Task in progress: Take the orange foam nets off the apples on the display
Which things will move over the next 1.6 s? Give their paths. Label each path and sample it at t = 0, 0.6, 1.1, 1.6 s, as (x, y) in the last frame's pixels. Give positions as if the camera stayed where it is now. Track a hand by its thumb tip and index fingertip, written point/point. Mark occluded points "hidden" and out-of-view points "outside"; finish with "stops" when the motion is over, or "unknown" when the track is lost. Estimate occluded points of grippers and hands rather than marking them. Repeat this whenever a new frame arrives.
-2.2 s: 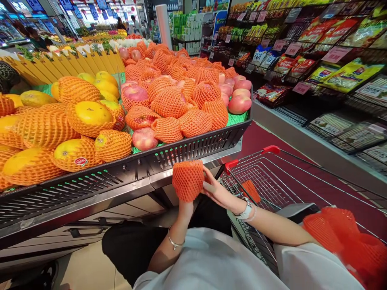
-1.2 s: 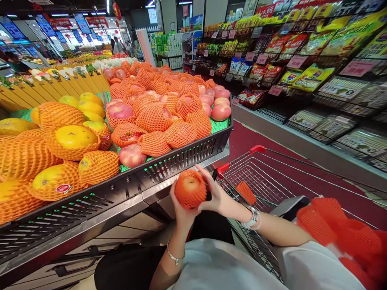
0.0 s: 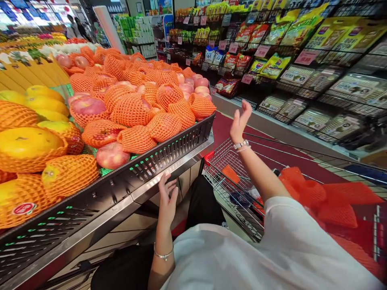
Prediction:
orange foam net: (230, 174) (222, 164) (213, 153) (193, 191)
left hand: (175, 186)/(165, 172) (178, 182)/(175, 173) (183, 195)/(181, 179) (182, 186)/(177, 183)

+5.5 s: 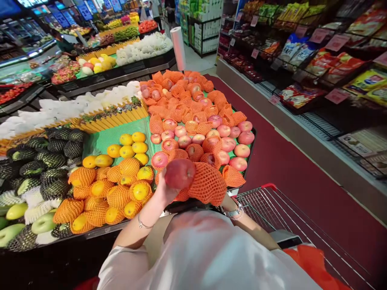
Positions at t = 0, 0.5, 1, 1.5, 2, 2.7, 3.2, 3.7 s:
orange foam net: hidden (202, 193) (194, 198) (190, 196) (172, 196) (162, 193) (167, 189) (175, 185)
red apple: (180, 174) (181, 184) (186, 198) (187, 195) (168, 198) (159, 194) (165, 189) (173, 186)
left hand: (169, 165)/(179, 164) (181, 190)/(184, 178) (185, 202)/(181, 187) (190, 205)/(182, 186) (155, 196)/(163, 190) (143, 192)/(153, 186) (151, 191)/(161, 185) (170, 192)/(156, 177)

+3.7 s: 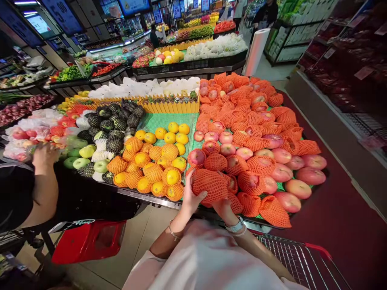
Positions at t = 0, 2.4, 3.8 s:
orange foam net: hidden outside (227, 196)
left hand: (206, 189)/(195, 169) (212, 159)/(216, 146) (214, 200)/(211, 201)
right hand: (231, 190)/(215, 173) outside (238, 202)/(238, 205)

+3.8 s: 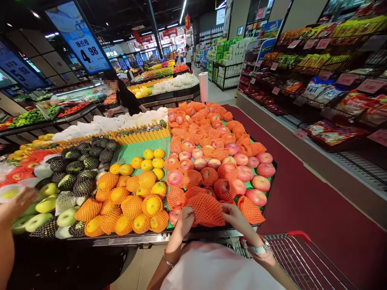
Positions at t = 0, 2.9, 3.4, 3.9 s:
orange foam net: (206, 210) hidden (226, 222) (223, 219)
red apple: hidden (211, 196) (211, 206) (214, 213)
left hand: (195, 219)/(193, 220) (202, 187)/(212, 188) (211, 206)/(214, 198) (213, 212)/(214, 201)

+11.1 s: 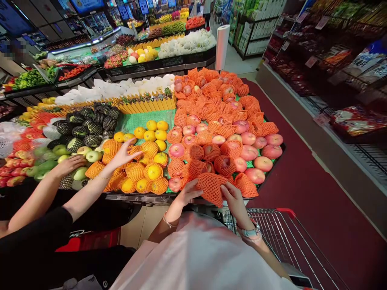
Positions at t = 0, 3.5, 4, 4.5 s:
orange foam net: (212, 188) (215, 182) (212, 182) (206, 180)

